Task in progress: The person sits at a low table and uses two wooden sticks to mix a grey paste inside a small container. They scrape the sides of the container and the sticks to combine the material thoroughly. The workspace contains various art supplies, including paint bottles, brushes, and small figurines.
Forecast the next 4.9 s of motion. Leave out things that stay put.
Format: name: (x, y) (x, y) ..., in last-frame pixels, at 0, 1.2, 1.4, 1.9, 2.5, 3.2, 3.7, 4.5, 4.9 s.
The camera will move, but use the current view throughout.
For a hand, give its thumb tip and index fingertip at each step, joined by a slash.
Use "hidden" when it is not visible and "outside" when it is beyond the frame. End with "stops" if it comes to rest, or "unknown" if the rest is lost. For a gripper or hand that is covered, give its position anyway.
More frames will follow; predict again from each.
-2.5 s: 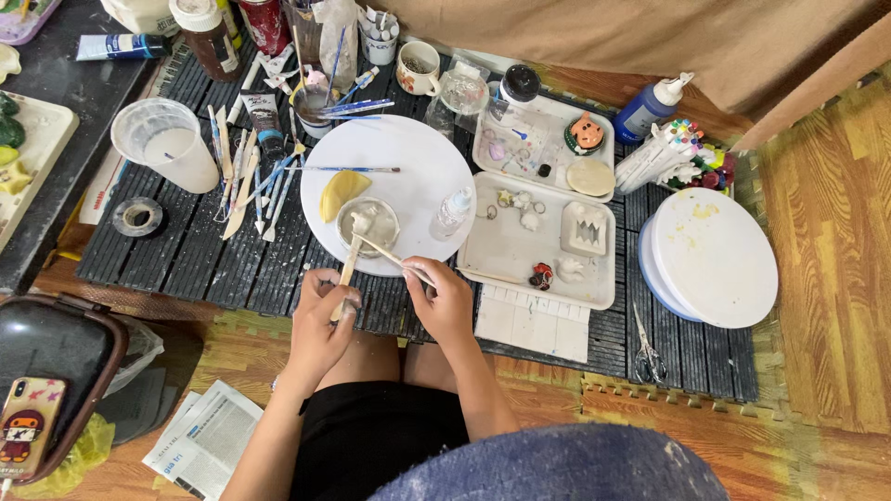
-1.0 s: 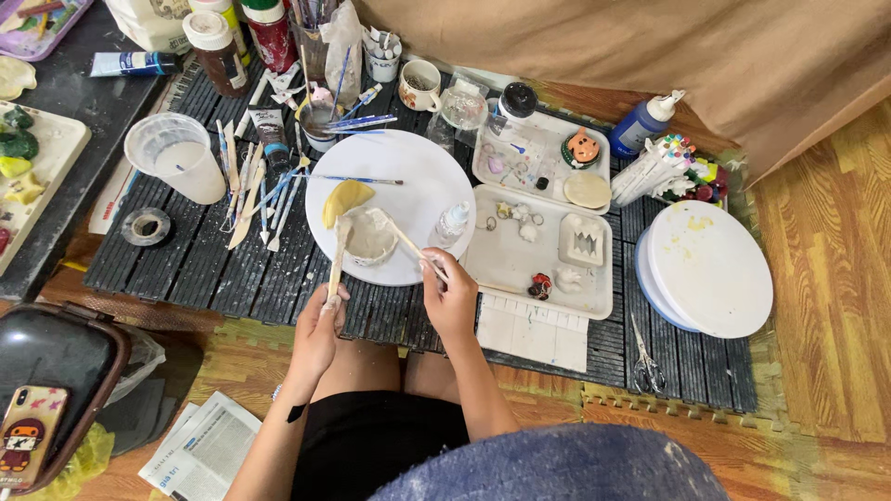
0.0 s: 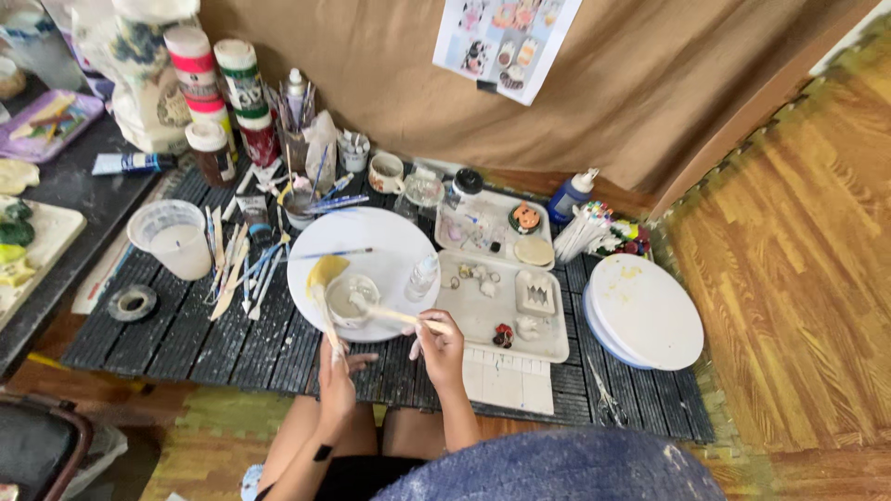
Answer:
wooden sculpting stick: (327, 320) (364, 336) (375, 339) (377, 331) (374, 328) (374, 327) (372, 329) (375, 305) (387, 309)
wooden sculpting stick: (404, 317) (403, 280) (403, 280) (399, 277) (418, 288) (415, 282) (419, 278) (433, 296) (437, 296)
small round container of grey paste: (352, 299) (385, 295) (393, 287) stops
left hand: (337, 348)/(340, 329) (370, 368)/(381, 359) (374, 366)/(386, 362) (373, 362)/(379, 338) (372, 357)/(380, 333) (372, 357)/(380, 333) (369, 356)/(378, 334) (370, 334)/(371, 334) (379, 340)/(377, 337)
right hand: (419, 323)/(416, 318) (414, 272)/(411, 270) (413, 275)/(411, 270) (411, 279)/(403, 275) (429, 279)/(424, 283) (420, 276)/(417, 274) (430, 273)/(424, 270) (455, 305)/(446, 297) (457, 307)/(449, 297)

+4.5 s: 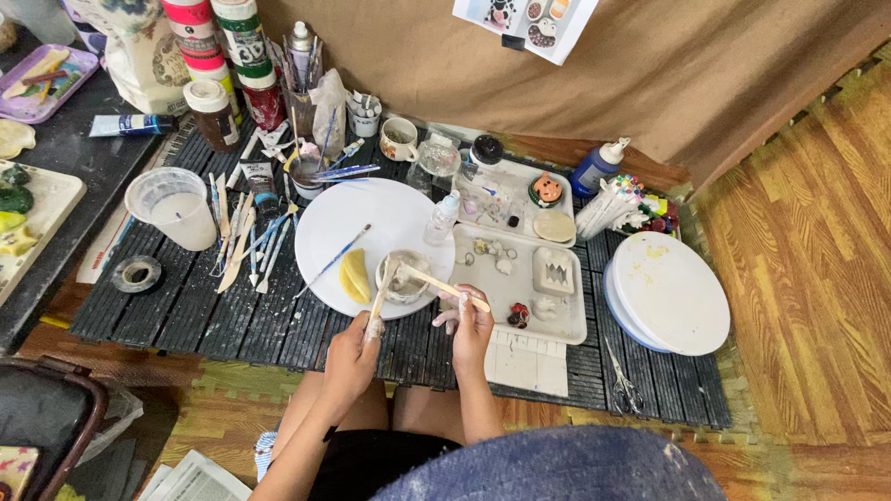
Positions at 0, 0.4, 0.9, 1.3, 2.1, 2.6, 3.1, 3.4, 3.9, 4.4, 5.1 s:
wooden sculpting stick: (443, 287) (447, 288) (446, 290) (452, 294) (435, 288) (401, 313) (422, 294) (416, 287) (405, 300) (428, 284) (425, 284)
left hand: (375, 327)/(377, 326) (384, 334)/(383, 329) (384, 334)/(379, 328) (386, 334)/(382, 325) (372, 332)/(369, 314) (369, 330)/(369, 316) (370, 329)/(366, 312) (373, 324)/(371, 311) (365, 331)/(362, 307) (359, 331)/(356, 301) (356, 327)/(359, 299)
right hand: (466, 297)/(457, 288) (468, 299)/(459, 289) (465, 304)/(456, 294) (471, 309)/(462, 298) (457, 308)/(445, 301) (424, 342)/(419, 335) (445, 324)/(438, 316) (432, 313)/(426, 308) (426, 323)/(420, 322) (447, 313)/(440, 306) (449, 317)/(439, 310)

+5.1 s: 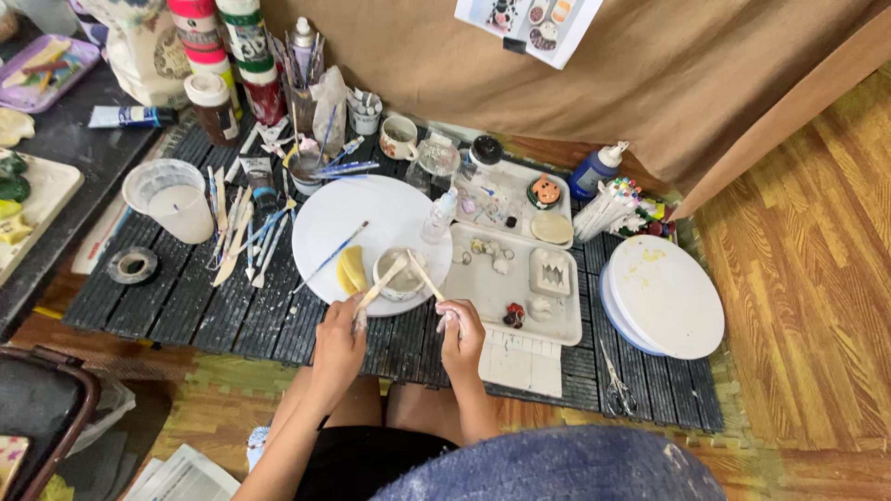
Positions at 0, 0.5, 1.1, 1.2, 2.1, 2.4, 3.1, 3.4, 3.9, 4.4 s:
wooden sculpting stick: (380, 285) (383, 283) (376, 286) (361, 279) (357, 281) (367, 268) (364, 261) stops
wooden sculpting stick: (427, 281) (429, 275) (431, 277) (438, 282) (473, 284) (459, 264) (457, 281) (453, 271) (458, 293) (452, 271)
left hand: (358, 322)/(361, 294) (366, 320)/(365, 298) (362, 327)/(357, 303) (354, 318)/(358, 311) (359, 312)/(352, 312) (407, 317)/(361, 274) (396, 307)/(361, 264) stops
right hand: (450, 314)/(441, 307) (446, 304)/(438, 297) (453, 304)/(443, 297) (457, 296)/(447, 295) (486, 293)/(482, 285) (492, 272)/(478, 266) (495, 282)/(482, 283) (483, 277)/(469, 273) (491, 286)/(478, 284) (491, 277)/(476, 274)

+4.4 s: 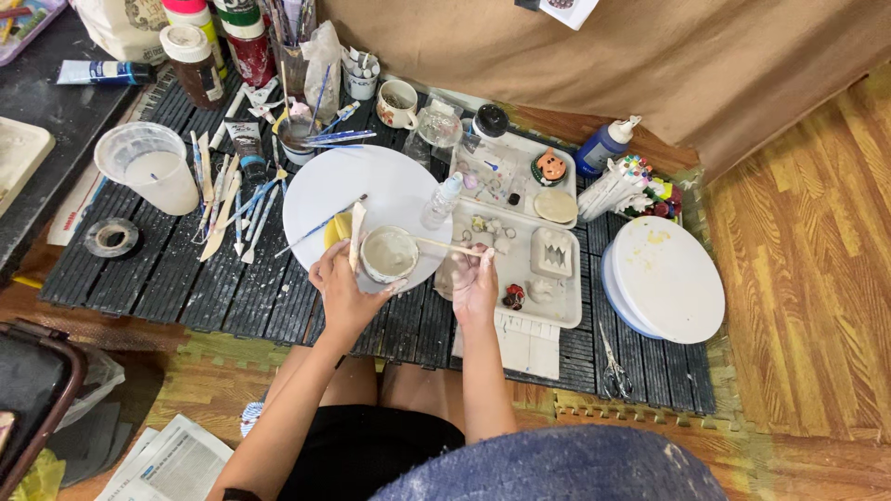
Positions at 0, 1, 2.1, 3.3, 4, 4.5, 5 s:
wooden sculpting stick: (355, 235) (344, 292) (323, 290) (356, 224) stops
wooden sculpting stick: (451, 248) (433, 297) (448, 295) (463, 261) (424, 245) (458, 239) (453, 242)
left hand: (397, 287)/(354, 246) (333, 320)/(333, 309) (330, 318)/(325, 305) (389, 289)/(355, 235) (393, 287)/(354, 234) (391, 293)/(354, 239) (385, 294)/(362, 234)
right hand: (492, 255)/(476, 251) (455, 299)/(448, 295) (479, 284)/(468, 285) (497, 265)/(487, 264) (442, 237)/(437, 235) (488, 230)/(476, 232) (484, 243)/(472, 240)

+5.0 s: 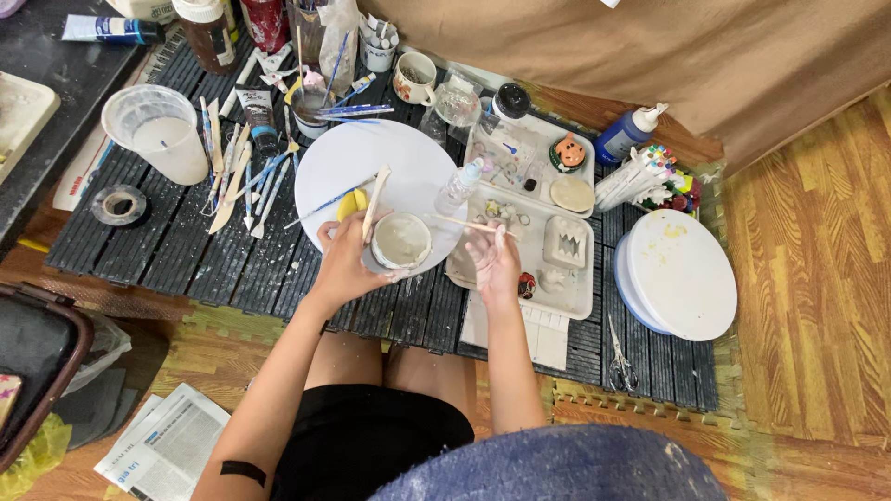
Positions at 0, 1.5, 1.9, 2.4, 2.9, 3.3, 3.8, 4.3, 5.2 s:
wooden sculpting stick: (471, 225) (458, 270) (452, 239) (440, 225) (434, 234) (435, 240) (416, 231) (428, 254) (445, 232)
right hand: (503, 229)/(491, 224) (483, 278)/(472, 275) (465, 238)/(462, 233) (453, 217)/(453, 215) (448, 227)/(447, 222) (445, 230)/(440, 230) (415, 222)/(416, 223) (453, 242)/(440, 248) (478, 229)/(465, 227)

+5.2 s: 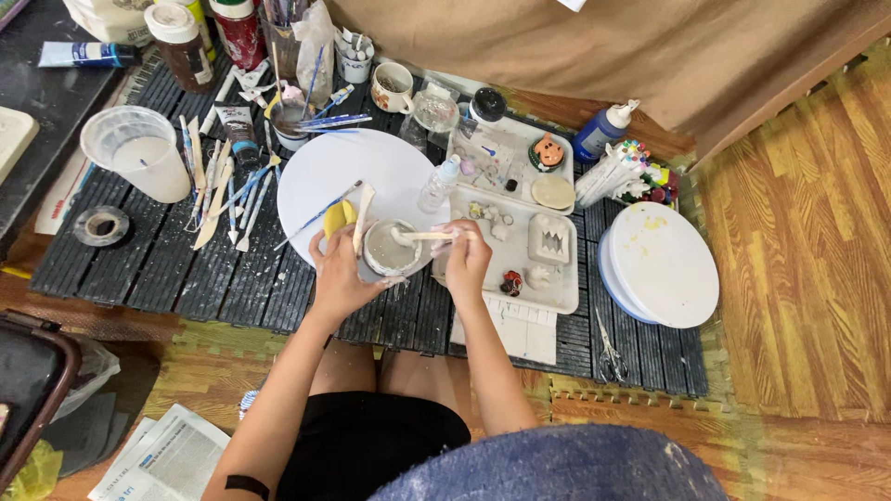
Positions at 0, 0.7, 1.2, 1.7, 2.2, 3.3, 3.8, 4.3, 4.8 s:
wooden sculpting stick: (362, 218) (363, 216) (361, 216) (362, 216) (365, 215) (360, 247) (408, 285) (479, 273) (458, 250)
wooden sculpting stick: (429, 237) (413, 236) (400, 252) (407, 266) (413, 257) (407, 258) (395, 273) (411, 282) (357, 245)
left hand: (396, 281)/(363, 224) (390, 282)/(369, 222) (395, 279)/(364, 223) (393, 281)/(366, 223) (388, 282)/(367, 223) (356, 290)/(369, 292) (404, 324)/(412, 311) (428, 313)/(422, 285) (352, 248)/(355, 234)
right hand: (461, 232)/(448, 230) (433, 238)/(430, 236) (415, 256)/(407, 258) (419, 261)/(409, 273) (438, 236)/(425, 261) (408, 277)/(403, 270) (415, 297)/(423, 293) (485, 282)/(482, 263) (459, 255)/(461, 248)

